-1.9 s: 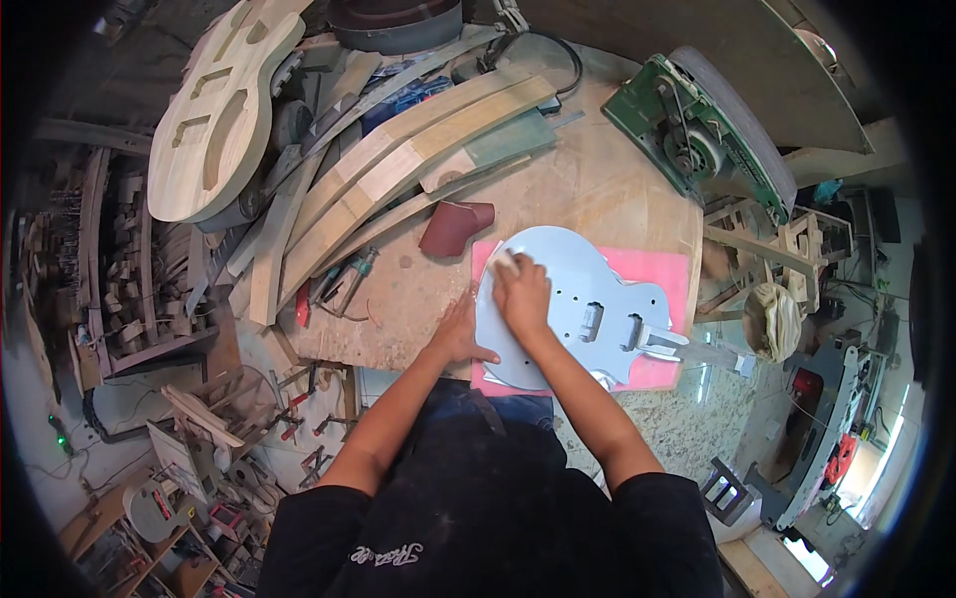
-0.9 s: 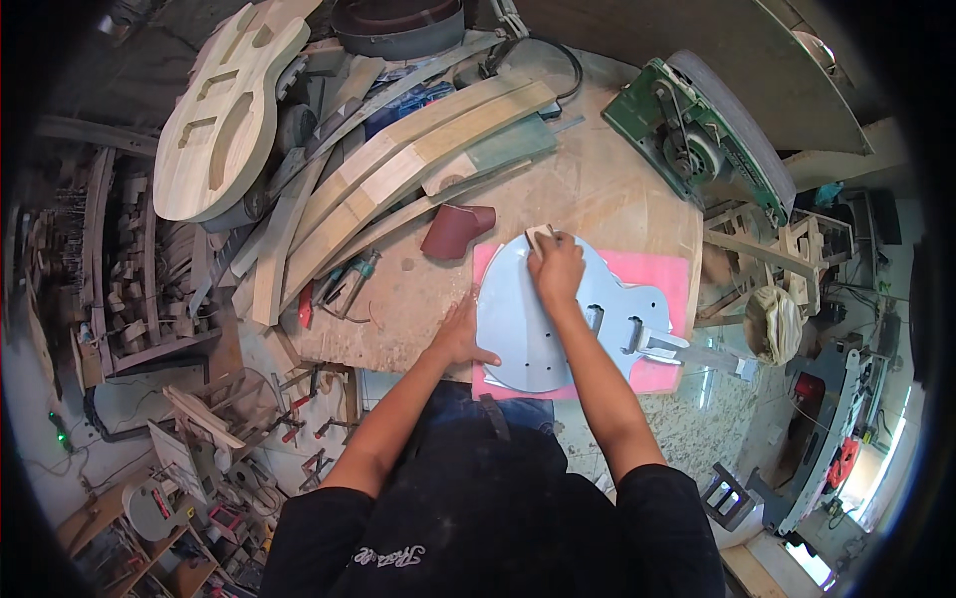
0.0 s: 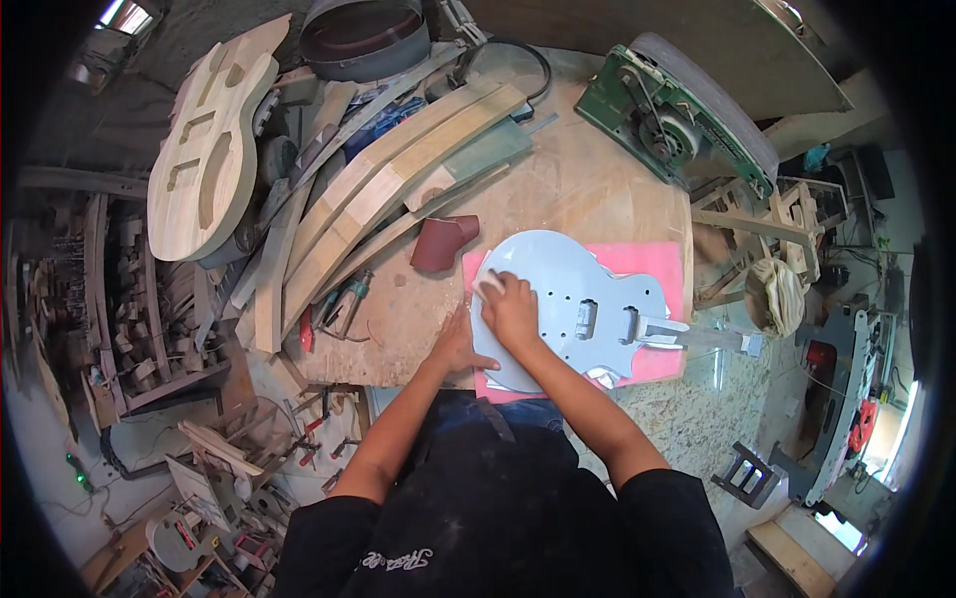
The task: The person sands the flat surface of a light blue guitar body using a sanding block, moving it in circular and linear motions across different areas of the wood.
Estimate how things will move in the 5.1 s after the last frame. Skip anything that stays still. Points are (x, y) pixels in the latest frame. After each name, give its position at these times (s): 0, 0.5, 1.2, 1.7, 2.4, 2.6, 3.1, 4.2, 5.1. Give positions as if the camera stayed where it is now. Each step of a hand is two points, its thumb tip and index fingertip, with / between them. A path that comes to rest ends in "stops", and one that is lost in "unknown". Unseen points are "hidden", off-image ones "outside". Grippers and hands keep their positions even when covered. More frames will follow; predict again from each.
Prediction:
small wooden sanding block: (490, 283) (501, 275) (560, 269) (521, 285) (541, 259) (520, 278) (494, 297) (556, 254) (566, 253)
right hand: (495, 297)/(491, 276) (498, 298)/(495, 275) (549, 290)/(554, 274) (518, 304)/(518, 285) (534, 285)/(537, 266) (522, 296)/(528, 276) (503, 314)/(500, 293) (542, 278)/(549, 259) (552, 274)/(559, 260)

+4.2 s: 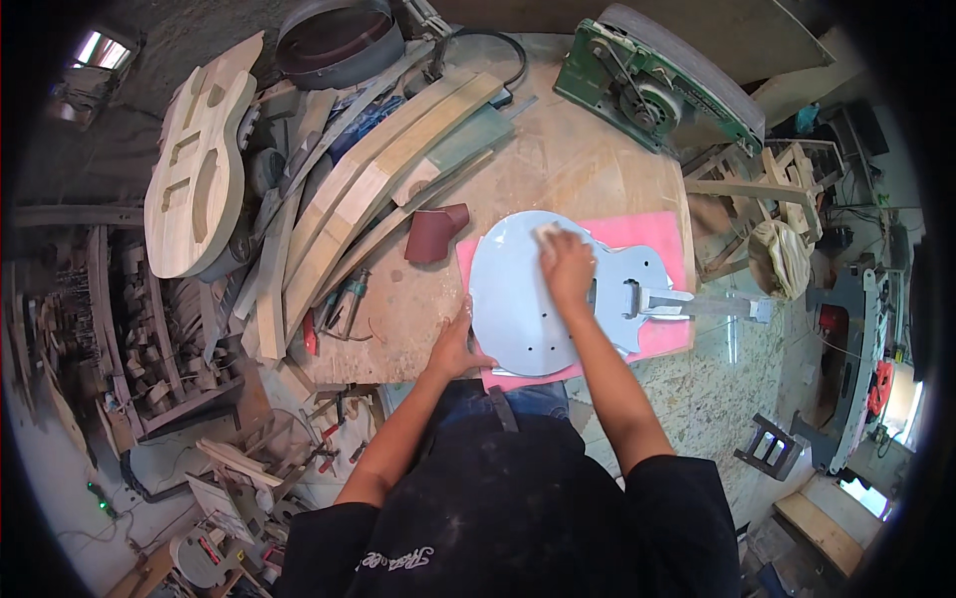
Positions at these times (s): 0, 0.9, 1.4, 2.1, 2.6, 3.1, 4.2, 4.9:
small wooden sanding block: (548, 235) (557, 232) (544, 236) (510, 265) (521, 241) (569, 296) (632, 355) (623, 326)
left hand: (495, 366)/(465, 297) (494, 367)/(463, 298) (493, 367)/(462, 297) (492, 368)/(461, 297) (491, 365)/(461, 297) (502, 306)/(469, 255) (495, 263)/(462, 241) (492, 323)/(471, 263)
right hand: (537, 260)/(542, 240) (547, 255)/(551, 240) (535, 261)/(539, 244) (511, 283)/(506, 267) (520, 264)/(520, 250) (588, 286)/(559, 278) (646, 349)/(633, 346) (610, 340)/(624, 321)

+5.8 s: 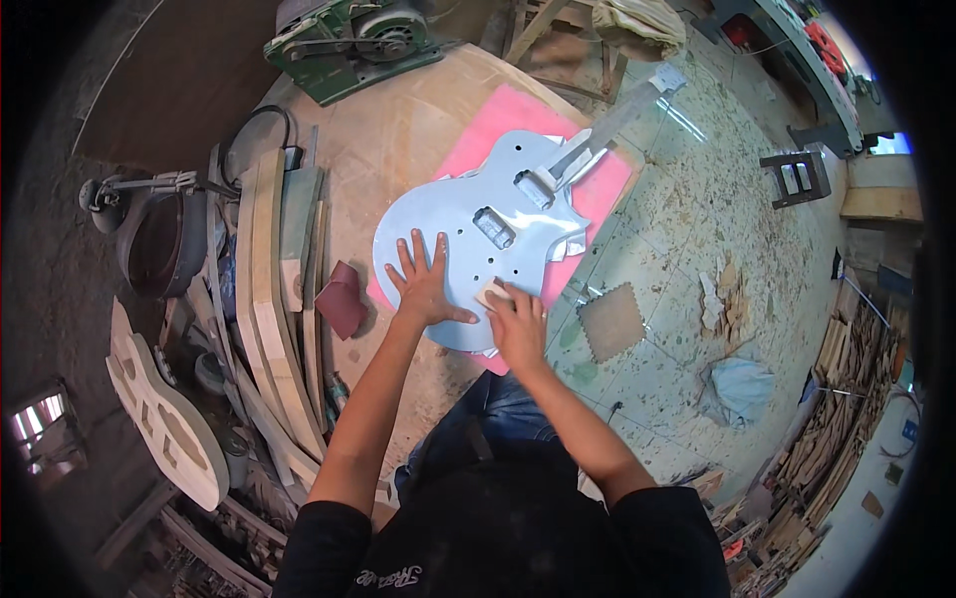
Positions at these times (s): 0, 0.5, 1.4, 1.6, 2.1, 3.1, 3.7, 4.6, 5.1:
small wooden sanding block: (494, 295) (510, 275) (511, 274) (552, 222) (551, 232) (510, 289) (538, 233) (476, 233) (469, 214)
right hand: (503, 300)/(501, 285) (512, 291)/(513, 270) (512, 293)/(511, 272) (542, 247)/(548, 225) (540, 253)/(547, 233) (510, 301)/(511, 277) (536, 262)/(531, 242) (489, 257)/(476, 239) (487, 239)/(473, 222)

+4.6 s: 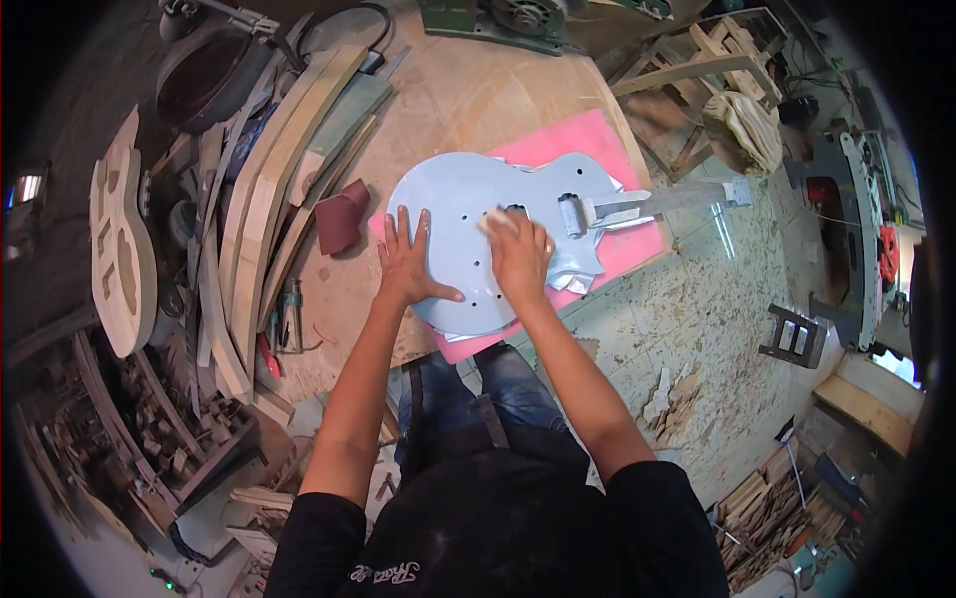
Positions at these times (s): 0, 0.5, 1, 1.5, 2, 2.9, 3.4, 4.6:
small wooden sanding block: (494, 223) (498, 203) (503, 225) (497, 254) (493, 266) (491, 262) (487, 236) (473, 265)
right hand: (494, 251)/(492, 228) (501, 234)/(497, 212) (506, 243)/(501, 222) (503, 269)/(495, 248) (498, 275)/(489, 255) (496, 270)/(488, 254) (490, 252)/(483, 234) (478, 270)/(471, 255)

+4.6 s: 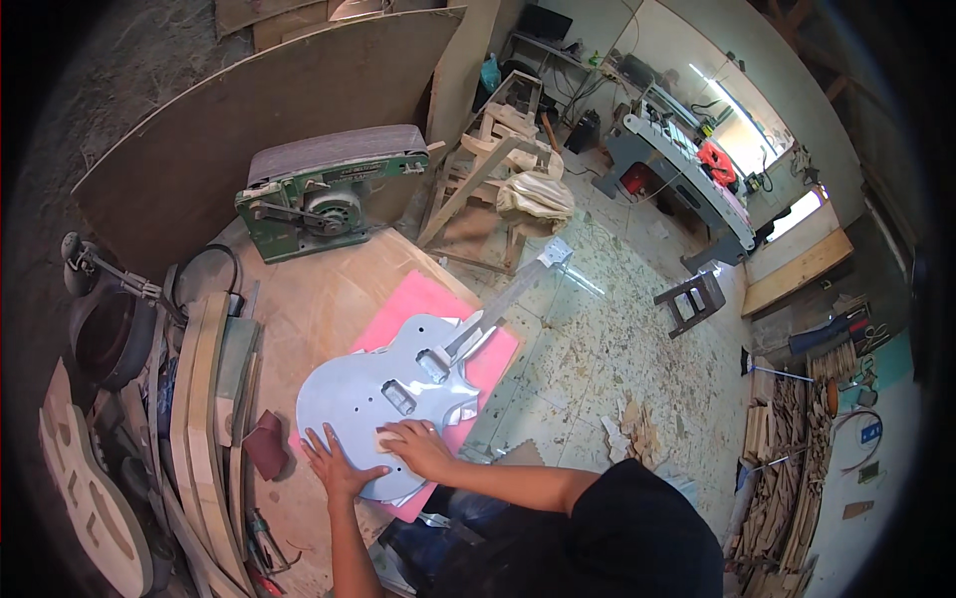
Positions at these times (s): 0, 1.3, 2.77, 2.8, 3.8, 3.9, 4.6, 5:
small wooden sanding block: (388, 440) (377, 432) (378, 440) (373, 424) (345, 400) (337, 392) (341, 443) (335, 444)
right hand: (394, 442)/(382, 433) (379, 442)/(369, 434) (382, 456)/(374, 446) (375, 439)/(368, 430) (361, 417)/(349, 408) (351, 412)/(339, 401) (353, 448)/(338, 442) (350, 452)/(333, 445)

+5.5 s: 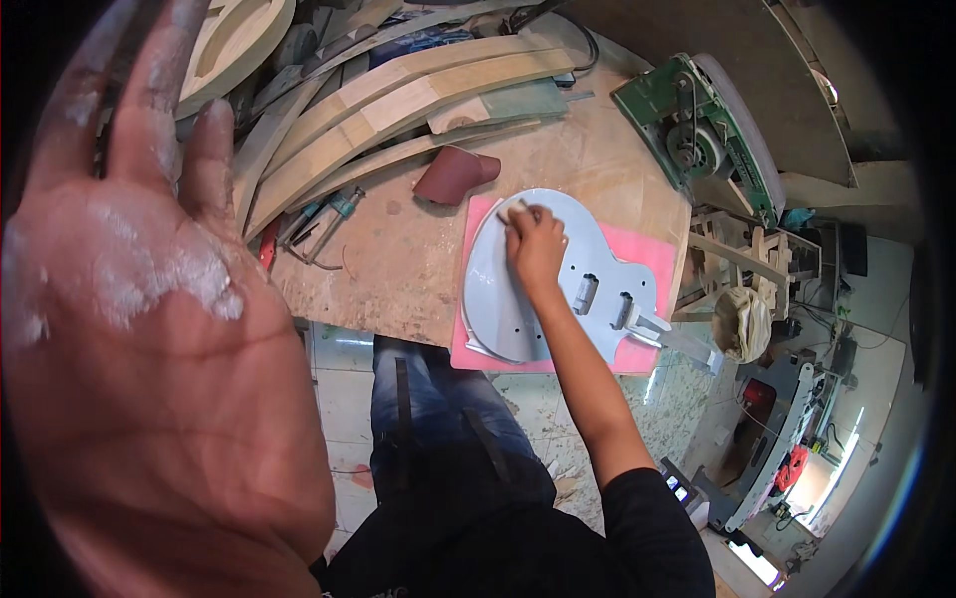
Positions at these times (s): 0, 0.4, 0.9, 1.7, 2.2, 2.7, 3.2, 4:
small wooden sanding block: (514, 212) (514, 210) (511, 224) (515, 220) (488, 260) (483, 240) (501, 208) (504, 212)
right hand: (509, 239)/(511, 219) (512, 236)/(512, 216) (511, 249)/(509, 228) (511, 249)/(508, 228) (501, 275)/(493, 255) (489, 264)/(482, 245) (501, 240)/(495, 219) (507, 241)/(502, 223)

